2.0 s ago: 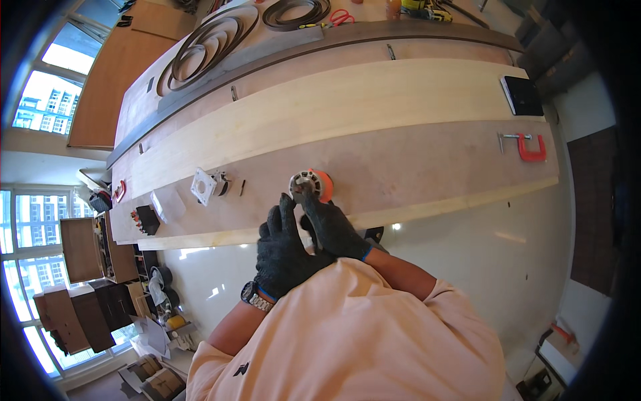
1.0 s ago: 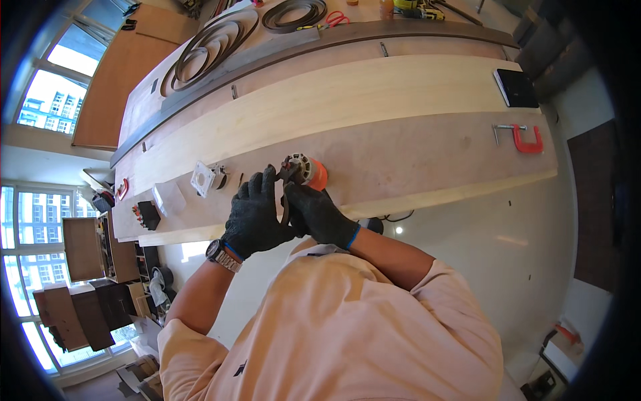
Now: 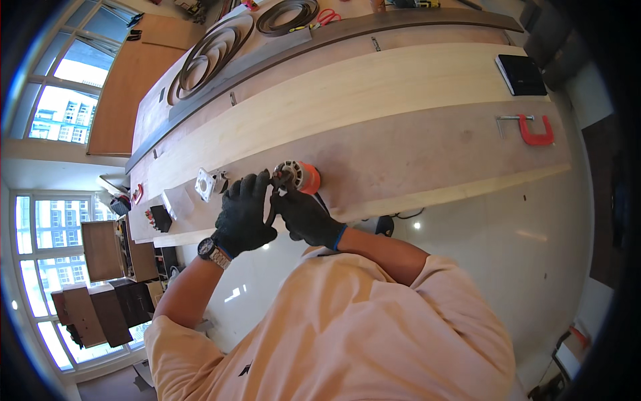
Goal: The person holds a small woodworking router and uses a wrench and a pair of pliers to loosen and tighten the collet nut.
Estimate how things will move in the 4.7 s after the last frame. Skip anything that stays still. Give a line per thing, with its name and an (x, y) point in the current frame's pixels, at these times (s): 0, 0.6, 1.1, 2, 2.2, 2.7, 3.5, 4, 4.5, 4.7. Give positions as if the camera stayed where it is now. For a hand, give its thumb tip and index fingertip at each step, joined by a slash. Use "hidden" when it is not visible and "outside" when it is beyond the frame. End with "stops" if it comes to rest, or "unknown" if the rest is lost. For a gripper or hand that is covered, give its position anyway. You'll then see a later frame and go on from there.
gray-handled pliers: (273, 205) (275, 183) (278, 176) (279, 177) (282, 181) (287, 182) (286, 178) (289, 191) (287, 196) (285, 196)
left hand: (269, 223)/(266, 173) (273, 205)/(265, 165) (293, 222)/(273, 171) (281, 200)/(274, 177) (282, 205)/(277, 182) (286, 203)/(284, 182) (276, 196)/(281, 178) (298, 193)/(284, 168) (293, 214)/(281, 172) (294, 228)/(271, 171)
right hand: (273, 198)/(271, 191) (270, 195)/(264, 186) (278, 181)/(267, 191) (288, 172)/(291, 209) (286, 179)/(293, 212) (296, 176)/(301, 214) (304, 182)/(306, 208) (296, 187)/(297, 193) (304, 187)/(305, 194) (297, 186)/(296, 193)

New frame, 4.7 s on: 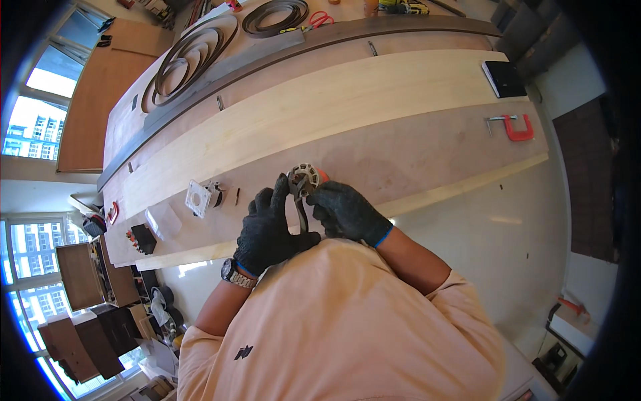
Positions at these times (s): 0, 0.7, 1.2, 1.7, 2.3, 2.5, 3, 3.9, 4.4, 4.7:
open-end wrench: hidden (322, 192) (315, 193) (313, 186) (323, 181) (323, 181) (312, 195) (317, 199) (305, 201) (299, 195)
gray-handled pliers: (299, 206) (297, 205) (294, 205) (295, 206) (288, 205) (292, 204) (290, 205) (278, 207) (270, 211) (267, 211)
left hand: (312, 239)/(283, 180) (306, 236)/(282, 178) (300, 236)/(278, 180) (299, 236)/(284, 181) (284, 231)/(284, 177) (290, 231)/(284, 178) (290, 234)/(282, 178) (281, 239)/(273, 180) (276, 246)/(268, 183) (272, 246)/(266, 182)
right hand: (313, 195)/(311, 202) (334, 200)/(334, 197) (317, 205)/(323, 199) (318, 201)/(325, 196) (329, 191)/(331, 192) (325, 191)/(326, 192) (313, 205)/(312, 202) (324, 210)/(317, 212) (308, 218)/(307, 223) (299, 215)/(298, 218)

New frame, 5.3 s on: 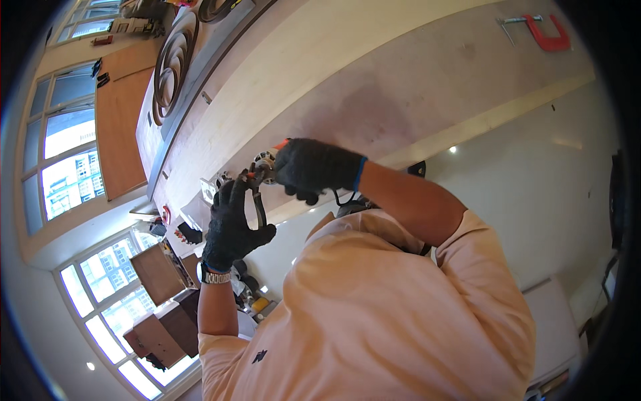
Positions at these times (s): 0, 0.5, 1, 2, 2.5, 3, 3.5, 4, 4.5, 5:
orange trim router: (268, 161) (270, 167) (274, 166) (277, 163) (281, 163) (282, 162) (280, 162) (289, 159) (289, 158) (283, 159)
open-end wrench: hidden hidden (294, 148) (292, 151) (296, 153) (296, 152) (294, 151) (310, 138) (313, 126) (307, 132)
gray-handled pliers: (257, 202) (263, 195) (279, 190) (280, 183) (288, 179) (286, 180) (283, 182) (290, 178) stops
left hand: (269, 227)/(245, 176) (271, 219)/(248, 168) (294, 217)/(261, 171) (299, 209)/(267, 170) (299, 208)/(278, 177) (294, 207)/(279, 171) (297, 208)/(274, 175) (292, 194)/(279, 170) stops
right hand: (276, 185)/(277, 177) (285, 169)/(286, 169) (315, 108)/(297, 121) (322, 85)/(316, 128) (304, 83)/(314, 119) (297, 83)/(309, 113) (290, 82)/(305, 108) (313, 75)/(305, 92) (295, 94)/(307, 105) (301, 87)/(297, 104)

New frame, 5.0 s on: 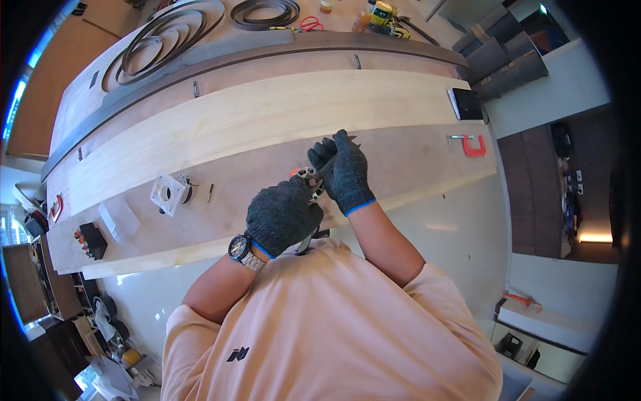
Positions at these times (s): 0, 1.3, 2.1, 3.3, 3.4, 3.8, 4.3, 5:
open-end wrench: (329, 165) (319, 178) (304, 158) (287, 158) (282, 159) (283, 158) (292, 164) (294, 177)
gray-handled pliers: (314, 195) hidden hidden (329, 218) (325, 219) (324, 217) (306, 209) (301, 208)
left hand: (317, 207)/(307, 190) (320, 211)/(317, 191) (326, 201)/(317, 189) (330, 200)/(320, 189) (327, 199)/(317, 189) (324, 197)/(315, 193) (283, 168)/(290, 146) (280, 180)/(277, 176)
right hand: (344, 130)/(333, 141) (302, 126)/(311, 138) (287, 131)/(282, 137) (320, 150)/(313, 146) (335, 169)/(334, 158) (327, 205)/(316, 210) (326, 209)/(314, 205) (316, 209)/(298, 204)

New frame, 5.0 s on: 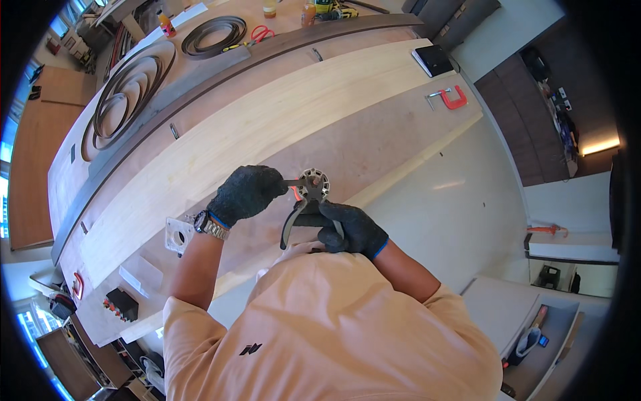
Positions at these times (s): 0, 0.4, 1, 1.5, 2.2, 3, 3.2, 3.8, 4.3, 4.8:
open-end wrench: (292, 182) (292, 182) (291, 183) (293, 189) (294, 196) (300, 198) (300, 202) (314, 203) (331, 202) (341, 198)
gray-handled pliers: (309, 210) (309, 207) (310, 207) (315, 206) (315, 208) (320, 208) (327, 209) (335, 211) (346, 211) (361, 207)
left hand: (281, 190)/(277, 187) (280, 189)/(277, 185) (282, 191)/(277, 189) (283, 197)/(278, 198) (288, 205)/(283, 207) (296, 209)/(291, 214) (296, 217)/(297, 221) (320, 226)/(324, 228) (339, 236)/(336, 222) (345, 230)/(348, 215)
right hand: (323, 205)/(305, 207) (328, 205)/(302, 204) (328, 203)/(293, 202) (336, 194)/(301, 203) (323, 198)/(302, 206) (314, 241)/(336, 185) (330, 238)/(339, 183) (339, 236)/(338, 185) (336, 234)/(352, 185) (352, 233)/(368, 179)

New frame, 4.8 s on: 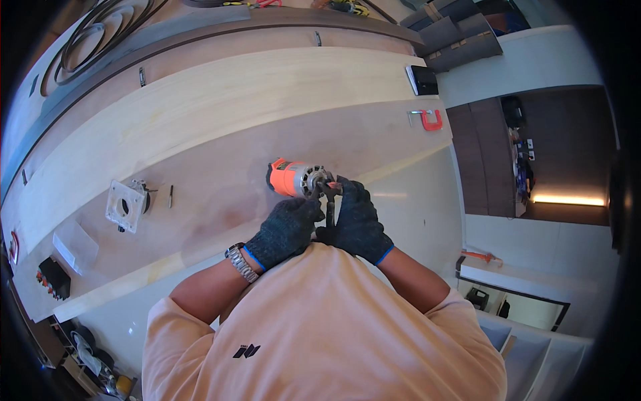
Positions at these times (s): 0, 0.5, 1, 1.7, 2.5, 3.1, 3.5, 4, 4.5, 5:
orange trim router: (295, 178) (313, 170) (324, 170) (320, 172) (311, 176) (310, 178) (301, 180) (310, 180) (318, 177) (311, 178)
open-end wrench: (314, 193) (347, 170) (358, 171) (347, 177) (339, 181) (337, 184) (328, 186) (328, 186) (338, 184) (330, 184)
gray-handled pliers: (330, 207) (344, 189) (337, 203) (334, 207) (326, 209) (323, 212) (324, 209) (348, 201) (353, 186) (347, 197)
left hand: (312, 228)/(319, 213) (354, 193)/(354, 192) (358, 177)/(359, 184) (350, 184)/(348, 191) (343, 208)/(344, 199) (344, 213)/(340, 206) (336, 217)/(331, 209) (334, 219)/(333, 209) (350, 207)/(344, 204) (336, 210)/(333, 205)
right hand: (316, 231)/(343, 179) (335, 212)/(335, 172) (338, 213)/(330, 192) (342, 211)/(322, 205) (333, 223)/(316, 209) (328, 227)/(315, 204) (326, 224)/(310, 204) (348, 232)/(334, 211) (356, 223)/(346, 205) (350, 223)/(332, 207)

